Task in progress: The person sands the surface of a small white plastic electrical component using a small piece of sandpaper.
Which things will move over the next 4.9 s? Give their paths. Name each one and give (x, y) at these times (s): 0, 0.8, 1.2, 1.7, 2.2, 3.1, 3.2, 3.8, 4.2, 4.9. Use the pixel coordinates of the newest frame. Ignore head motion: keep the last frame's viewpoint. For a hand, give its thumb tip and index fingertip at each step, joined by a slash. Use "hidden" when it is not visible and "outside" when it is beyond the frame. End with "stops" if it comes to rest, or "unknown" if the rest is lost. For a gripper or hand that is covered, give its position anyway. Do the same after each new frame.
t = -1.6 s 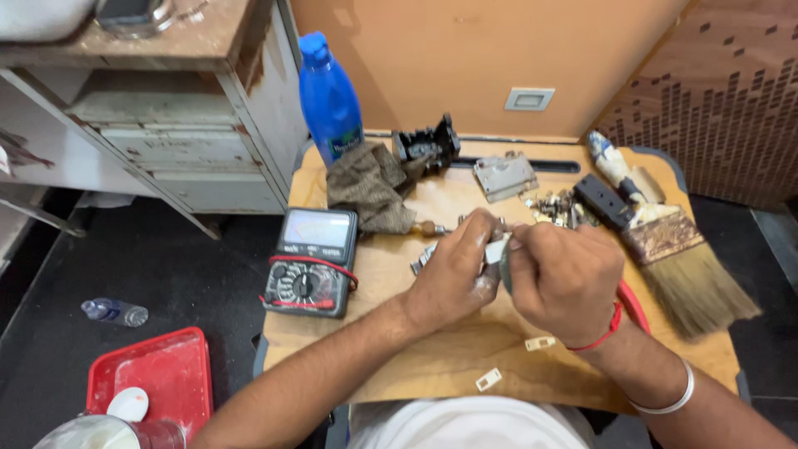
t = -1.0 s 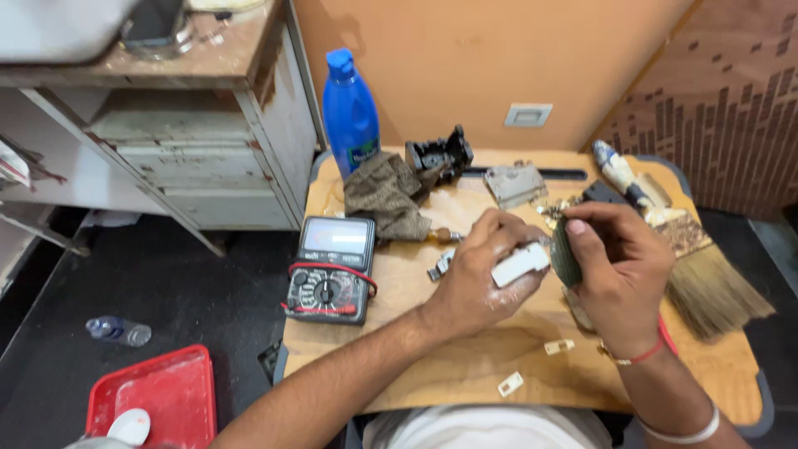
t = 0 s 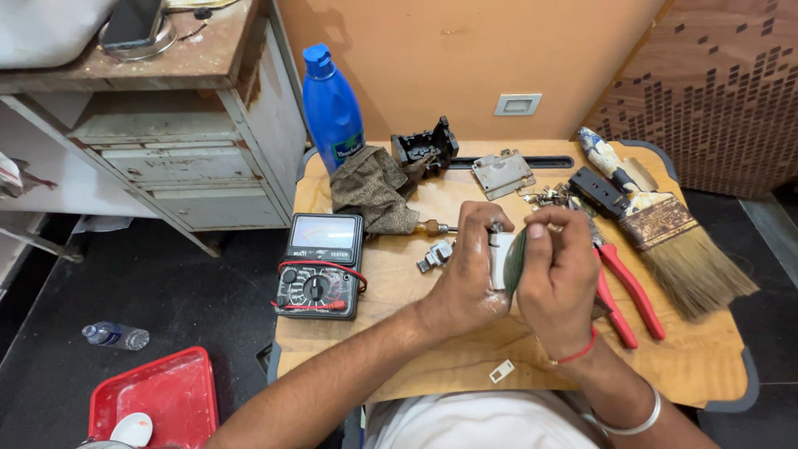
small white plastic electrical component: (500, 257) (497, 248) (500, 254) (502, 259) (508, 257) (508, 263) (503, 262) (506, 271) (505, 273) (501, 264)
small green piece of sandpaper: (514, 262) (499, 274) (514, 251) (514, 256) (513, 275) (529, 263) (529, 263) (527, 316) (528, 286) (504, 315)
left hand: (508, 277)/(508, 223) (511, 265)/(498, 214) (506, 268)/(502, 220) (507, 280)/(509, 224) (514, 281)/(517, 207) (510, 296)/(538, 223) (515, 296)/(540, 222) (534, 308)/(520, 236) (524, 309)/(518, 242) (520, 292)/(515, 241)
right hand: (539, 230)/(536, 221) (521, 231)/(521, 223) (536, 228)/(535, 222) (535, 231)/(535, 219) (532, 235)/(537, 225) (546, 232)/(557, 221) (547, 231)/(559, 219) (524, 268)/(536, 268) (532, 253)/(549, 257) (508, 274)/(521, 274)

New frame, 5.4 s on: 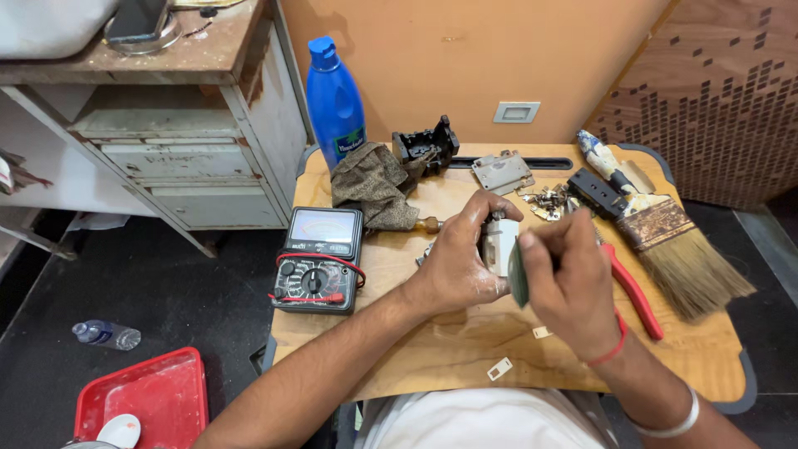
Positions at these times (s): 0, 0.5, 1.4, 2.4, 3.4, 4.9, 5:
small white plastic electrical component: (501, 246) (497, 248) (493, 240) (498, 247) (444, 193) (457, 207) (439, 194)
small green piece of sandpaper: (517, 273) (513, 255) (500, 270) (510, 284) (515, 242) (494, 246) (494, 246)
brown-grey cloth rag: (374, 187) (374, 187) (374, 187) (374, 187) (374, 187) (502, 118) (482, 171)
left hand: (526, 274)/(513, 217) (521, 274)/(509, 219) (514, 267)/(518, 186) (520, 279)/(525, 195) (474, 204)/(442, 123) (479, 223)/(448, 126) (465, 216)/(425, 121)
right hand: (527, 235)/(543, 237) (523, 218)/(542, 221) (511, 232)/(522, 221) (510, 242)/(514, 232) (498, 256)/(519, 237) (526, 108)/(510, 82) (527, 173)/(487, 149)

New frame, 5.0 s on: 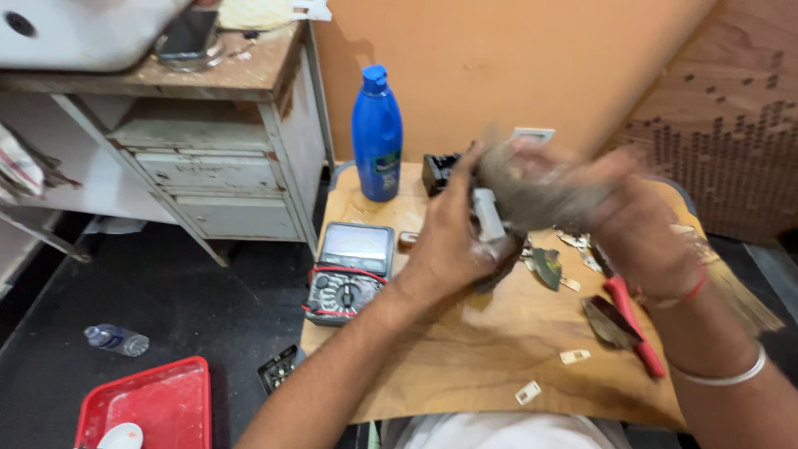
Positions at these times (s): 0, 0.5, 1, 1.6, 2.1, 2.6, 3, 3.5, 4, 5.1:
small white plastic electrical component: (486, 216) (475, 210) hidden hidden hidden (492, 218) (497, 219) (503, 245) (508, 241) (529, 222)
brown-grey cloth rag: (534, 197) (579, 214) (501, 221) (499, 231) (522, 234) (565, 272) (518, 262) (515, 218) (452, 210) (452, 210)
left hand: (510, 239)/(477, 147) (514, 225)/(463, 137) (524, 258)/(485, 139) (514, 236)/(501, 156) (510, 258)/(505, 172) (528, 244)/(493, 158) (525, 245)/(500, 150) (550, 275)/(519, 165) (552, 301)/(526, 172) (519, 228)/(527, 200)
right hand: (584, 203)/(548, 179) (668, 197)/(650, 200) (510, 255)/(511, 221) (510, 279)/(524, 227) (501, 298)/(504, 218) (604, 268)/(605, 249) (529, 269)/(524, 258) (528, 186)/(518, 186) (537, 250)/(504, 244) (567, 235)/(563, 224)

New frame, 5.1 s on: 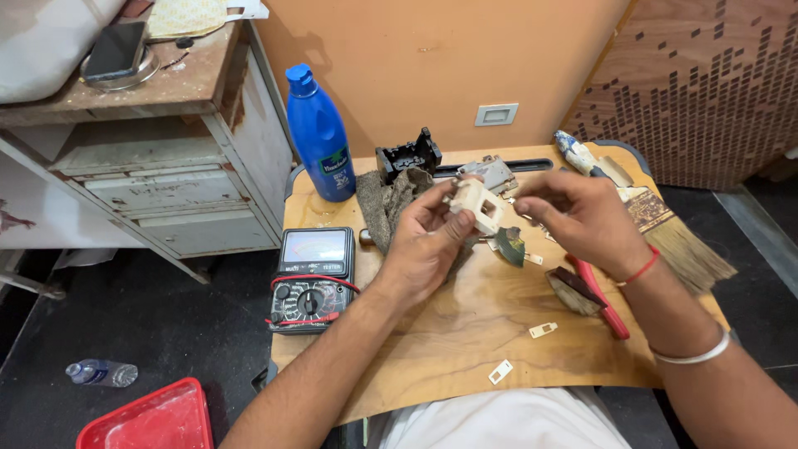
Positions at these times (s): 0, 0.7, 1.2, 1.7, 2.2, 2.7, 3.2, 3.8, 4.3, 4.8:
small white plastic electrical component: (478, 206) (486, 200) (482, 211) (490, 219) (487, 225) (491, 214) (486, 219) (490, 221) (483, 225) (483, 224)
small green piece of sandpaper: (509, 246) (567, 209) (510, 219) (517, 213) (519, 219) (560, 197) (511, 222) (505, 229) (494, 232) (496, 232)
left hand: (467, 213)/(475, 182) (483, 225)/(473, 180) (490, 238)/(481, 190) (498, 245)/(495, 196) (497, 248)/(498, 200) (483, 233)/(485, 184) (471, 221)/(486, 188) (486, 233)/(489, 198) stops
right hand: (521, 212)/(518, 201) (581, 195)/(569, 188) (529, 195)/(519, 175) (534, 200)/(521, 168) (534, 201)/(519, 176) (574, 198)/(575, 162) (511, 262)/(518, 212) (506, 249)/(505, 239) (512, 248)/(503, 239) (502, 246)/(495, 241)

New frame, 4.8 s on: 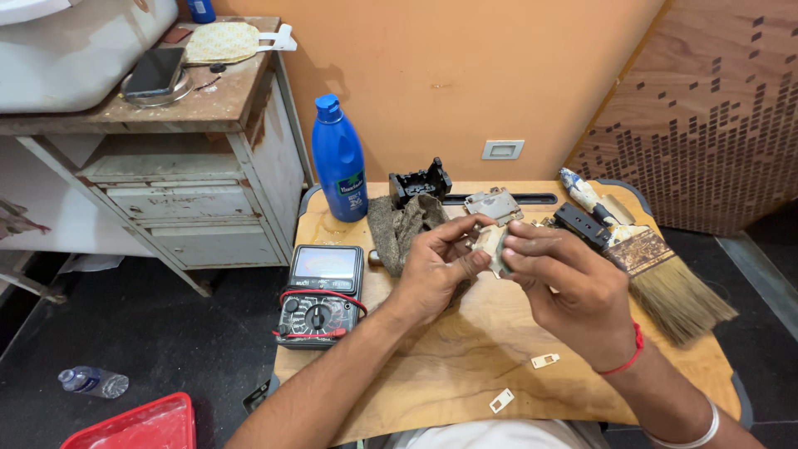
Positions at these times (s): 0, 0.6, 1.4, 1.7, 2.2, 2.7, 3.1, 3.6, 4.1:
small white plastic electrical component: (490, 246) (497, 249) (526, 286) (512, 301) (513, 295) (504, 295) (501, 296) (507, 305) (517, 286)
small green piece of sandpaper: (504, 252) (512, 256) (576, 244) (549, 296) (529, 299) (514, 289) (511, 315) (519, 289) (562, 256)
left hand: (488, 256)/(493, 223) (492, 261)/(496, 227) (534, 299)/(531, 264) (505, 320)/(506, 286) (505, 312)/(510, 274) (497, 311)/(502, 280) (488, 310)/(500, 278) (491, 315)/(502, 282) (512, 308)/(501, 271)
right hand: (509, 266)/(502, 260) (513, 271)/(511, 264) (607, 248)/(597, 239) (570, 304)/(557, 294) (554, 311)/(531, 295) (537, 310)/(516, 291) (532, 316)/(514, 304) (533, 306)/(517, 291) (572, 248)/(553, 234)

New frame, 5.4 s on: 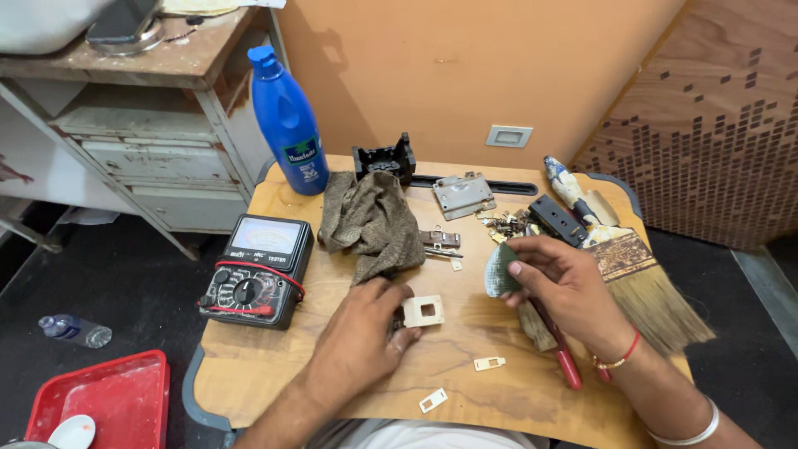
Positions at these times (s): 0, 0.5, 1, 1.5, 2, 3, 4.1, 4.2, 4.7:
small white plastic electrical component: (420, 312) (421, 319) (421, 319) (421, 319) (421, 319) (421, 319) (446, 275) (451, 271) (462, 267)
small green piece of sandpaper: (501, 271) (494, 256) (450, 231) (478, 210) (435, 234) (480, 210) (490, 260) (497, 265) (488, 275)
brown-grey cloth rag: (370, 223) (378, 211) (378, 234) (394, 228) (388, 215) (350, 231) stops
left hand: (418, 333)/(409, 291) (413, 255)/(402, 251) (448, 230)/(451, 206) (381, 156)/(373, 154) (387, 129)/(382, 133) (424, 247)/(406, 206) (456, 304)/(440, 249) (458, 301)/(441, 246) (472, 287)/(467, 235)
right hand: (518, 270)/(507, 251) (511, 252)/(504, 238) (460, 227)/(449, 218) (495, 213)/(490, 204) (456, 235)/(447, 220) (499, 211)/(490, 197) (527, 259)/(507, 237) (519, 254)/(500, 239) (493, 261)/(474, 246)

